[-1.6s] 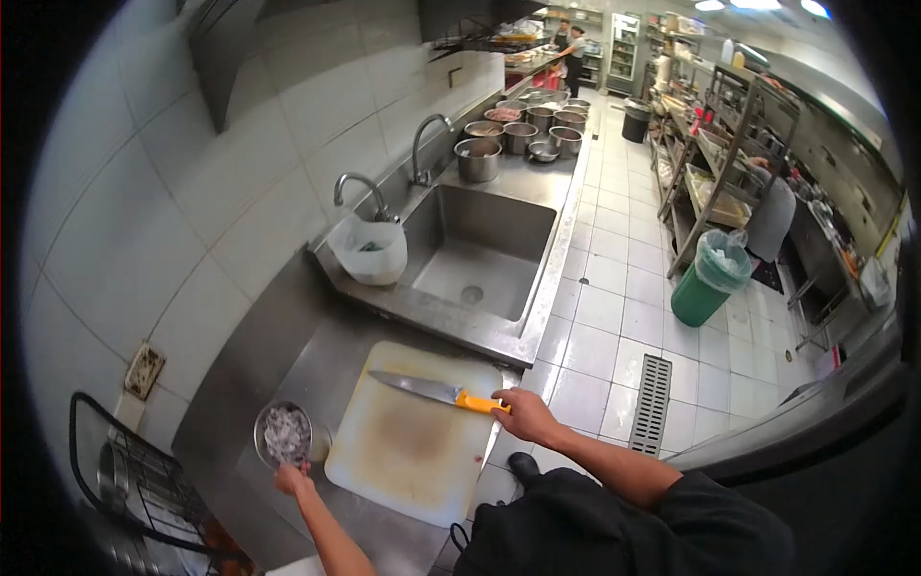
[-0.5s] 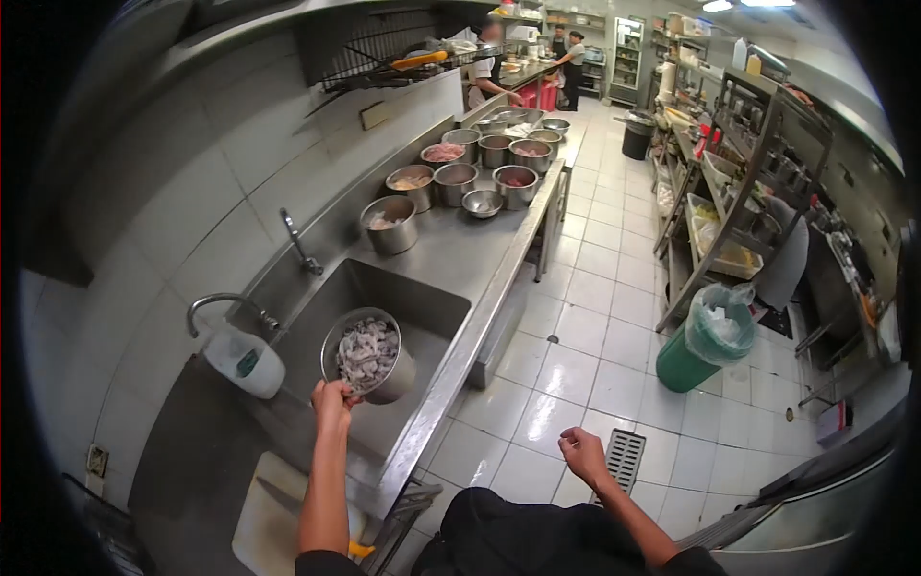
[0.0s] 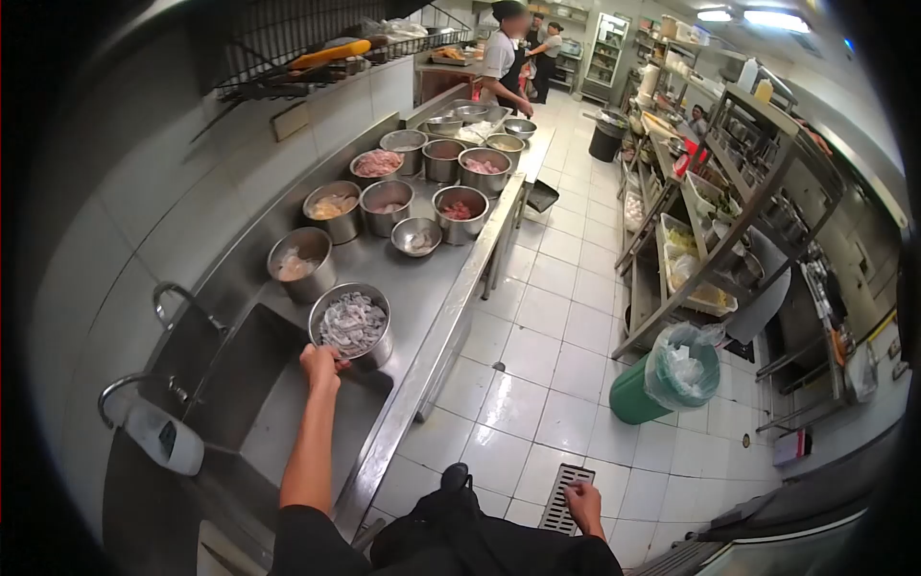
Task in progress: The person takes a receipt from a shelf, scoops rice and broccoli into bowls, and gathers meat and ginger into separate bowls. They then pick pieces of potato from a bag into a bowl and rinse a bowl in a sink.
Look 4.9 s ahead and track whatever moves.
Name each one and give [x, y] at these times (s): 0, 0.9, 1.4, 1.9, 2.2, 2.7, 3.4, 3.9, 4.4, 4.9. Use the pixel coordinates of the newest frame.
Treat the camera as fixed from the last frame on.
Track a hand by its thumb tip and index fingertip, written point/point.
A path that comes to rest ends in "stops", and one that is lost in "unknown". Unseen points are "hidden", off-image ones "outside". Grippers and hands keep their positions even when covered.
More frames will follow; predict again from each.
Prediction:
steel pot of grey seafood pieces: [353, 325] [433, 146] [436, 156] [434, 168] [434, 168] hidden hidden hidden hidden hidden
left hand: [332, 351]/[327, 347] [423, 163]/[421, 162] [427, 167]/[422, 166] [422, 178]/[412, 181] [468, 135]/[465, 138] [534, 112]/[528, 112] [601, 118]/[600, 117] [596, 107]/[594, 107] [593, 112]/[591, 113] [557, 150]/[554, 150]
right hand: [568, 489]/[570, 486] [633, 343]/[632, 346] [604, 289]/[604, 291] [575, 264]/[578, 267] [552, 226]/[550, 228] [591, 238]/[591, 243] [623, 223]/[622, 226] [626, 195]/[626, 197] [628, 188]/[628, 190] [635, 128]/[634, 131]

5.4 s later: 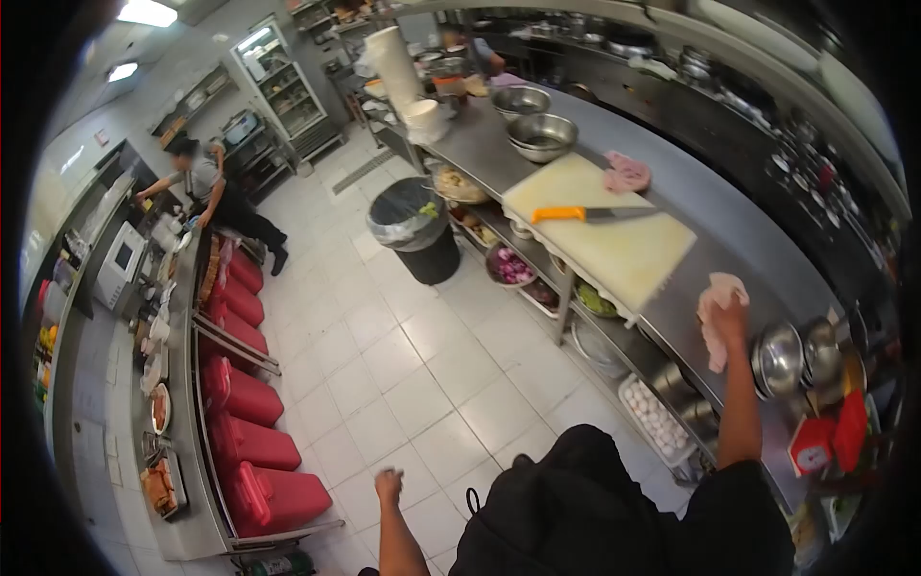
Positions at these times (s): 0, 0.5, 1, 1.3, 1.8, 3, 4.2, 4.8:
pale pink cloth: [718, 314] [715, 242] [548, 82] [456, 72] [464, 63] [463, 156] [512, 110] [467, 138]
left hand: [402, 472]/[397, 470] [388, 416]/[382, 420] [383, 408]/[381, 412] [338, 320]/[337, 325] [347, 309]/[347, 315] [336, 258]/[335, 262] [350, 238]/[345, 246] [309, 187]/[311, 194]
right hand: [713, 300]/[731, 287] [686, 198]/[685, 191] [557, 59]/[560, 59] [459, 49]/[464, 48] [458, 49]/[467, 50] [441, 150]/[439, 146] [499, 108]/[502, 101] [451, 128]/[448, 124]

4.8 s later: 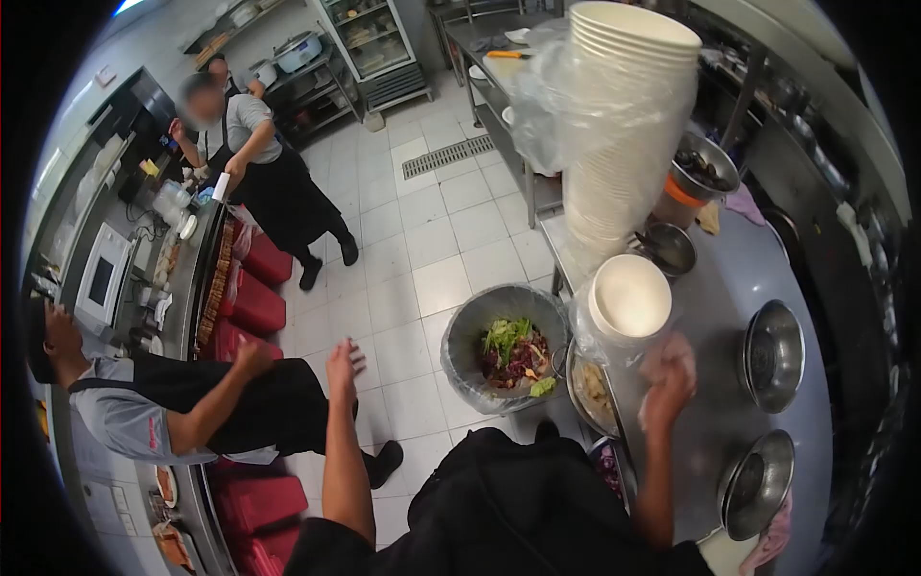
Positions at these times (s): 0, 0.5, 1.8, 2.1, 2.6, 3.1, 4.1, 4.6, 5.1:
pale pink cloth: [669, 363] [694, 420] [697, 434] stops
white paper receipt: [222, 186] [222, 186] hidden [277, 422] outside outside hidden hidden hidden
left hand: [344, 340]/[350, 339] [219, 224]/[240, 235] [248, 270]/[264, 265] [310, 370]/[326, 373] outside outside unknown
right hand: [666, 376]/[666, 360] [682, 444]/[694, 426] unknown

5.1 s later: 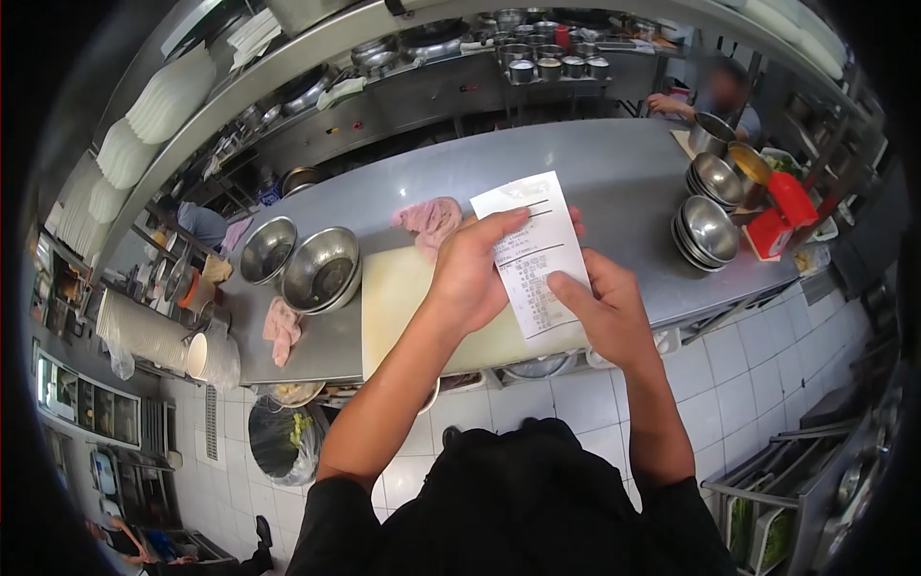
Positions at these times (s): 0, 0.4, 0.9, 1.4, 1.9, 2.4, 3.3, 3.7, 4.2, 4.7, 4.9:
white paper receipt: [532, 255] [537, 225] [514, 157] [495, 75] [481, 56] [477, 37] [483, 57] [487, 68] hidden hidden hidden
left hand: [522, 213]/[554, 201] [526, 175]/[561, 169] [494, 99]/[539, 96] [448, 27]/[475, 33] [428, 27]/[457, 32] [402, 48]/[424, 47] [459, 101]/[460, 84] [459, 97]/[471, 87] [473, 134]/[446, 91] [739, 438]/[738, 434] [773, 459]/[769, 456]
right hand: [559, 280]/[547, 267] [567, 253]/[554, 240] [539, 154]/[528, 150] [512, 52]/[499, 58] [588, 86]/[583, 86] [701, 309]/[704, 308] [620, 453]/[619, 453] [603, 488]/[602, 486] [576, 532]/[571, 538] [633, 548]/[626, 549] [658, 567]/[649, 567]

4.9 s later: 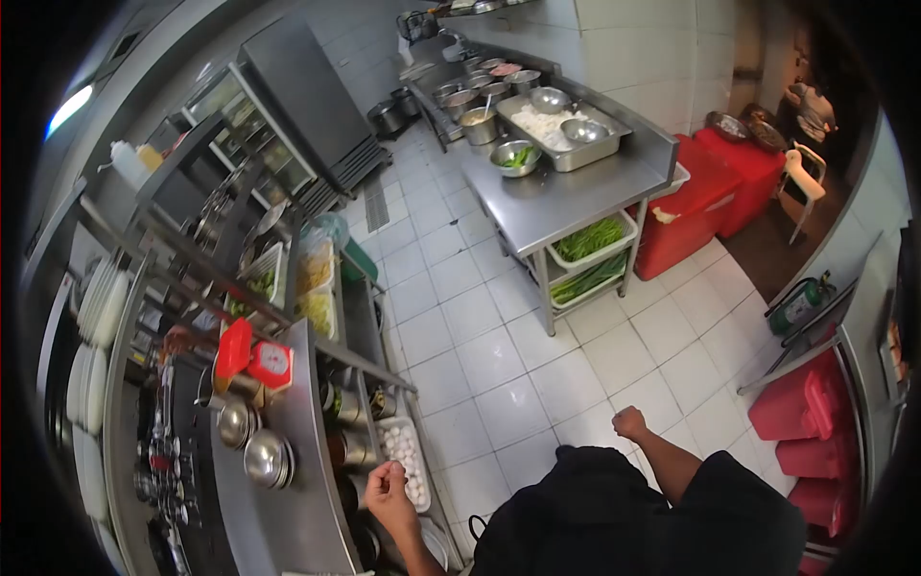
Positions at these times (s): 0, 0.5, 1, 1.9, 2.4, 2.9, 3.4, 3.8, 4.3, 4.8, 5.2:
steel mixing bowl: [584, 131] [584, 131] [584, 131] [580, 132] [566, 119] [545, 113] [544, 117] [543, 115] [545, 116] [544, 112] [531, 116]
white plastic rice paddle: hidden hidden [547, 123] [562, 94] [611, 119] [582, 127] [556, 107] [582, 141] [561, 119] [598, 120] [563, 137]
left hand: [395, 465]/[395, 465] [445, 293]/[443, 294] [522, 162]/[521, 162] [570, 133]/[561, 138] [551, 121]/[546, 119] [541, 108]/[531, 107] [536, 115]/[531, 117] [535, 115]/[530, 116] [535, 115]/[531, 117] [533, 118]/[527, 120] [519, 127]/[513, 127]
right hand: [614, 418]/[616, 424] [597, 250]/[594, 252] [552, 134]/[552, 136] [569, 98]/[570, 101] [621, 120]/[622, 122] [584, 127]/[585, 132] [576, 116]/[571, 116] [584, 138]/[583, 140] [577, 125]/[571, 124] [616, 121]/[616, 125] [579, 141]/[579, 145]

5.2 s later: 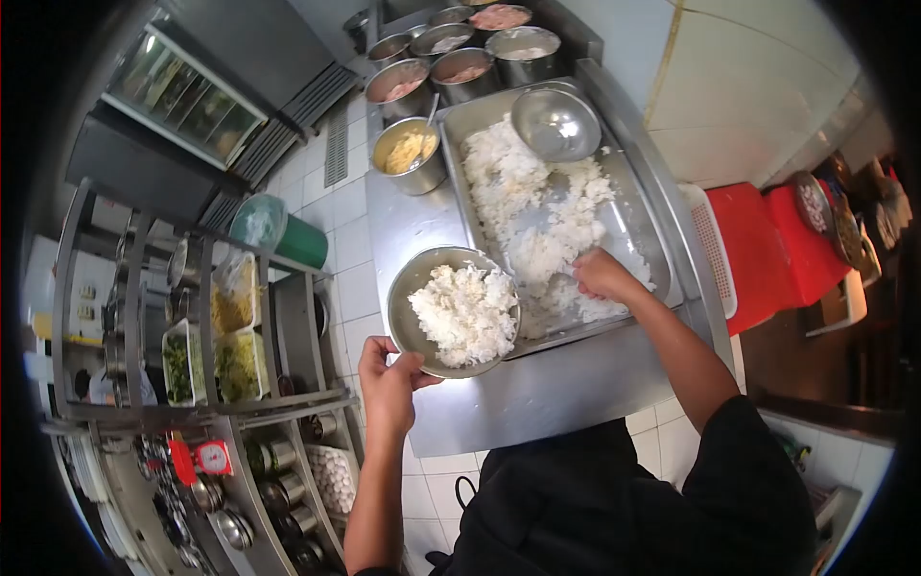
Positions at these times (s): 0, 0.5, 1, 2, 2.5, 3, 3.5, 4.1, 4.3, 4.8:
steel mixing bowl: [453, 311] [505, 290] [525, 292] [495, 284] [576, 244] [554, 266] [469, 317] [176, 481] [160, 479] [174, 462]
white plastic rice paddle: [550, 259] [553, 228] [623, 264] [555, 183] [589, 223] [547, 266] [553, 247] [477, 255] [453, 301] [499, 293]
left hand: [415, 354]/[402, 348] [473, 324]/[455, 317] [487, 333]/[473, 327] [462, 323]/[445, 320] [549, 266]/[535, 264] [531, 290]/[515, 287] [446, 356]/[428, 339] [189, 504]/[186, 502] [173, 496]/[170, 493] [181, 475]/[182, 476]
right hand: [579, 275]/[574, 280] [596, 255]/[586, 232] [650, 275]/[651, 267] [574, 205]/[574, 212] [638, 271]/[628, 240] [609, 304]/[584, 274] [596, 260]/[562, 229] [498, 325]/[510, 295] [469, 360]/[479, 341] [505, 348]/[529, 316]

